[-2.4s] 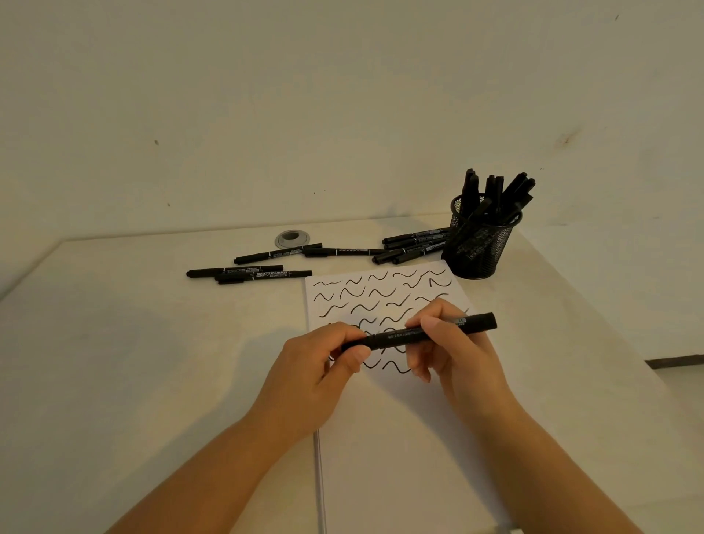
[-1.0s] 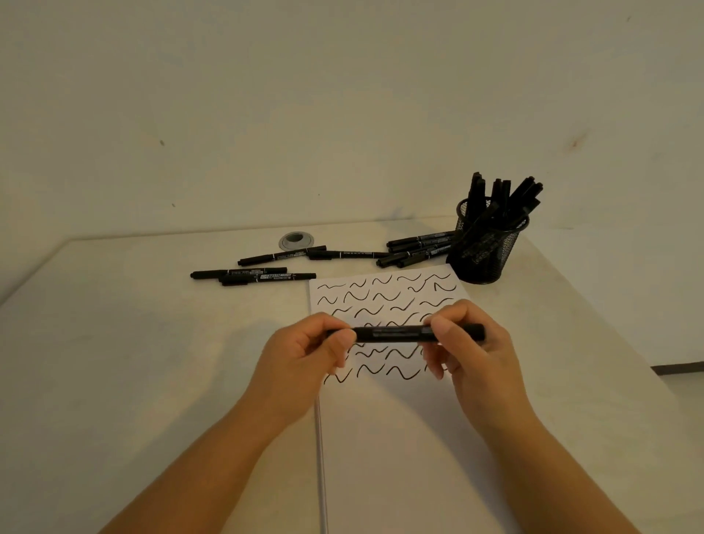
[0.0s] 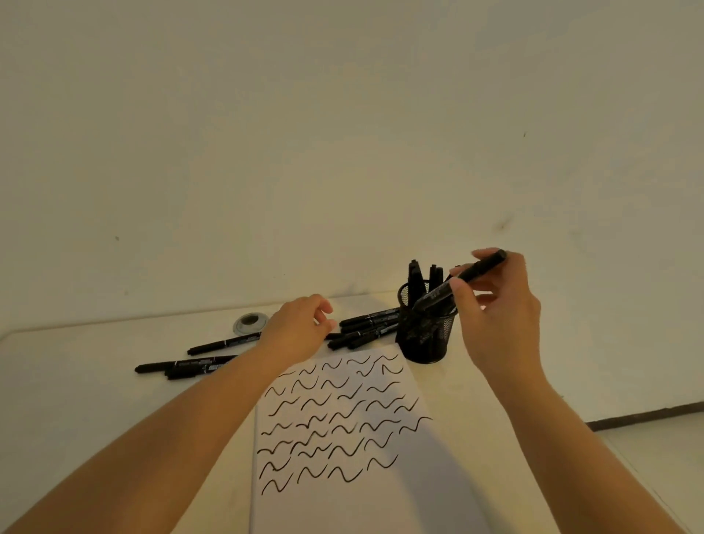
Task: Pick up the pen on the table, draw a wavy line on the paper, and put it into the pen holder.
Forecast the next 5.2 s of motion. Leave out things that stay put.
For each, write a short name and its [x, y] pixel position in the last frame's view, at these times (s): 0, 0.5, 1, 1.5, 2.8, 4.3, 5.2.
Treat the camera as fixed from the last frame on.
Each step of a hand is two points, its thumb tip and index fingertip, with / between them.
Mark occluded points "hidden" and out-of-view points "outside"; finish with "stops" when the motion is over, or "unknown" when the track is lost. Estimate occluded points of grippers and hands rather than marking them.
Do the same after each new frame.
black marker pen: [458, 282] [445, 298] [435, 304] hidden hidden hidden hidden
black marker pen: [370, 317] [370, 317] [367, 317] [353, 303] [481, 391] [390, 401] [346, 426]
left hand: [333, 316]/[331, 308] [359, 309]/[356, 308] [352, 311]/[350, 315] [328, 305]/[330, 305] [303, 452]/[306, 463] [316, 444]/[323, 435] [309, 443]/[313, 455]
right hand: [454, 279]/[471, 258] [447, 293]/[458, 255] [432, 308]/[439, 271] [422, 315]/[431, 273] [453, 377]/[441, 400] [381, 377]/[377, 396] [330, 421]/[332, 433]

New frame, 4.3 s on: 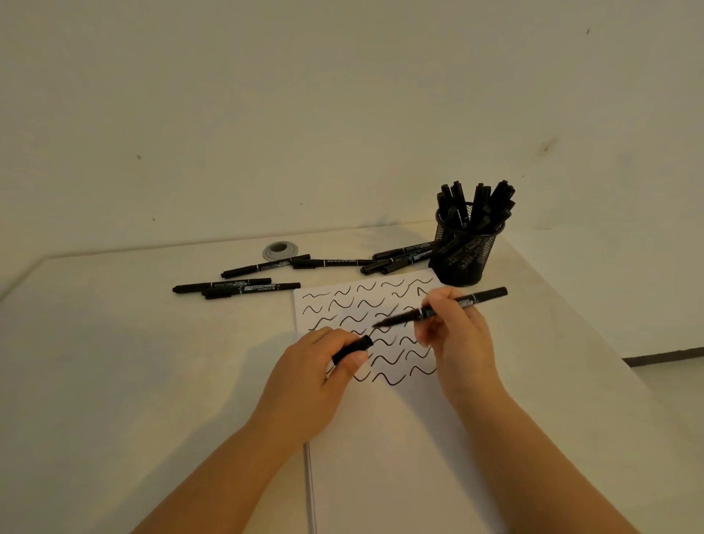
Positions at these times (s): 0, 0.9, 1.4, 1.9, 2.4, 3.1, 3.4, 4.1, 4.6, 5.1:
black marker pen: [440, 307] [396, 330] [397, 332] [396, 329] [390, 321] [537, 179] [521, 186] [485, 220] hidden hidden
black marker pen: [393, 262] [393, 262] [393, 262] [393, 262] [393, 262] [393, 262] [402, 258] [395, 249] [389, 268] [388, 351]
left hand: [364, 349]/[368, 343] [359, 345]/[361, 359] [359, 343]/[357, 374] [357, 338]/[361, 371] [380, 309]/[375, 319] [385, 252]/[384, 239] [387, 255]/[384, 246] [376, 252]/[368, 250] [360, 286]/[362, 285] [345, 390]/[350, 418]
right hand: [428, 288]/[426, 302] [377, 327]/[381, 337] [378, 333]/[384, 339] [371, 330]/[375, 338] [378, 331]/[383, 311] [538, 161]/[563, 145] [518, 180]/[554, 138] [488, 207]/[480, 199] [421, 272]/[405, 280] [370, 340]/[350, 369]

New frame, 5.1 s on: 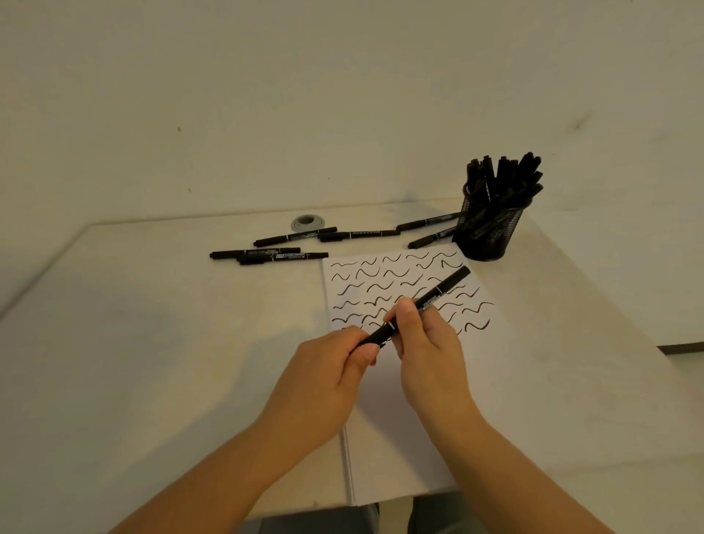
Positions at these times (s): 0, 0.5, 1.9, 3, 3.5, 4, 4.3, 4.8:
black marker pen: [416, 307] [412, 310] [445, 311] [414, 329] [384, 308] [409, 271] [506, 194] [523, 179]
left hand: [375, 340]/[380, 364] [337, 305]/[344, 318] [350, 327]/[354, 328] [353, 328]/[356, 357] [347, 310]/[353, 329] [419, 254]/[410, 272] [420, 208]/[429, 224] [427, 237]/[416, 232]
right hand: [399, 297]/[380, 323] [383, 309]/[384, 320] [418, 306]/[416, 315] [379, 336]/[381, 331] [377, 312]/[384, 340] [418, 261]/[419, 254] [505, 181]/[509, 166] [531, 167]/[549, 121]

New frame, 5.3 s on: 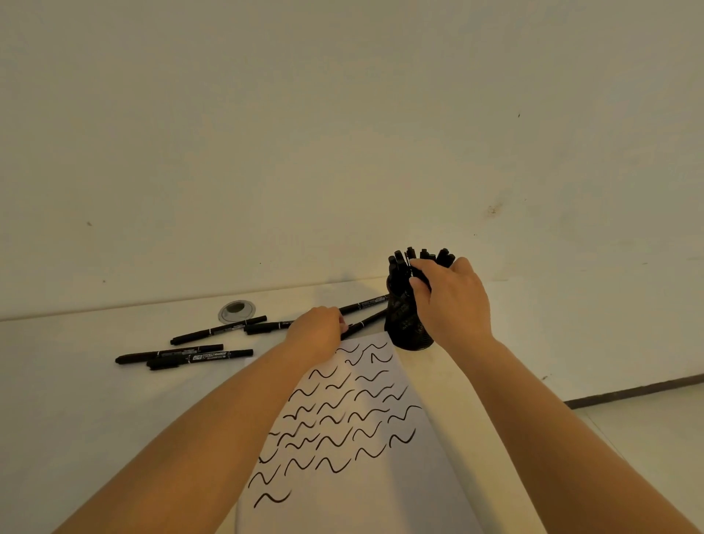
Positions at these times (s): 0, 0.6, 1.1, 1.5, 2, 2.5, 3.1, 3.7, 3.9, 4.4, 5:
black marker pen: [363, 324] [345, 298] [359, 410] [335, 449] [361, 460] [371, 461] [384, 455] [349, 468] [341, 477] [336, 491] [308, 439]
left hand: [344, 321]/[339, 321] [312, 310]/[317, 317] [320, 447]/[326, 471] [288, 489]/outside [261, 437]/[274, 451] [254, 435]/[272, 447] [279, 469]/[291, 454] [292, 483]/[301, 470] [296, 487]/[305, 481] [290, 497]/[294, 516] [260, 452]/[267, 459]
right hand: [414, 273]/[413, 254] [396, 303]/[388, 304] [336, 406]/[319, 431] [312, 440]/[292, 481] [331, 471]/[326, 475] [341, 474]/[338, 483] [363, 440]/[347, 457] [342, 469]/[341, 473] [316, 486]/[326, 481] [321, 507]/[323, 493] [369, 431]/[378, 412]

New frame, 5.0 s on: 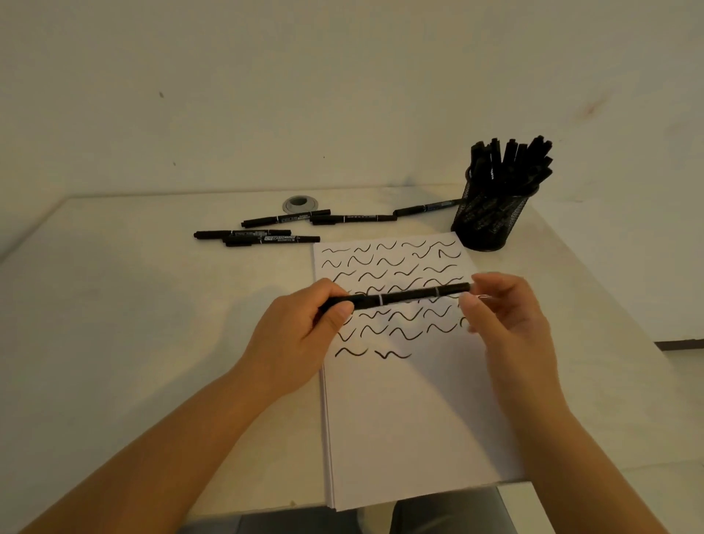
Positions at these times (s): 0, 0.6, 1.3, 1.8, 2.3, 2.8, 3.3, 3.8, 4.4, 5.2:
black marker pen: [396, 297] [433, 235] [541, 98] [504, 148] [489, 172] hidden hidden hidden hidden hidden
black marker pen: [353, 218] [353, 218] [353, 218] [362, 204] [382, 174] [452, 200] [510, 276] [511, 324] [585, 300] [493, 264]
left hand: [350, 303]/[356, 311] [437, 230]/[418, 225] [345, 215]/[345, 205] [345, 216]/[340, 214] [357, 202]/[350, 201] [402, 257]/[407, 256] [419, 300]/[411, 317] [394, 295]/[392, 306] [395, 303]/[395, 310] [397, 303]/[398, 303]
right hand: [455, 297]/[469, 279] [426, 247]/[430, 234] [548, 82]/[567, 41] [497, 144]/[497, 117] [485, 166]/[483, 146] [433, 218]/[413, 224] [483, 258]/[460, 279] [456, 322]/[453, 326] [528, 289]/[526, 294] [470, 261]/[466, 271]

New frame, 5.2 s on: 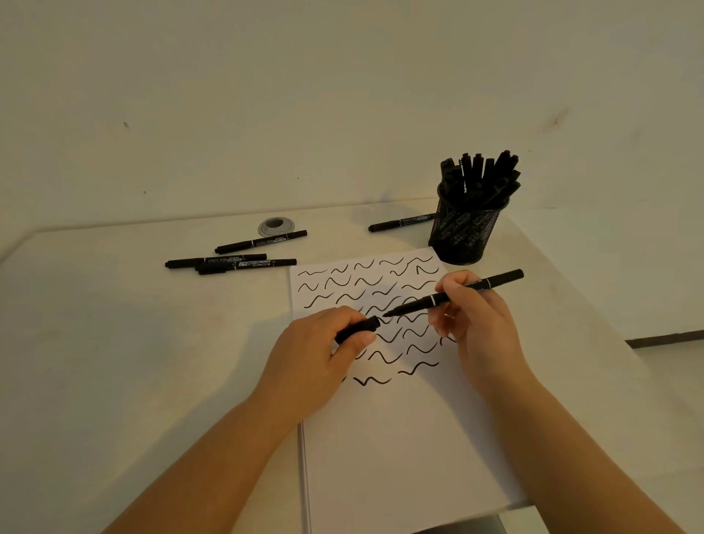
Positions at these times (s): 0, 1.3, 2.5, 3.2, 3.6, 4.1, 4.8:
black marker pen: [453, 293] [402, 294] [509, 151] [471, 187] hidden hidden hidden
black marker pen: [403, 222] [403, 222] [408, 222] [393, 207] [396, 187] [454, 282] [567, 286]
left hand: [371, 328]/[373, 327] [362, 308]/[367, 327] [392, 225]/[385, 219] [372, 215]/[371, 220] [369, 212]/[375, 212] [415, 316]/[423, 317] [366, 341]/[367, 370]
right hand: [442, 281]/[438, 292] [397, 294]/[404, 318] [503, 146]/[537, 79] [472, 181]/[465, 182] [478, 182]/[467, 177] [441, 276]/[413, 295] [537, 276]/[516, 297]

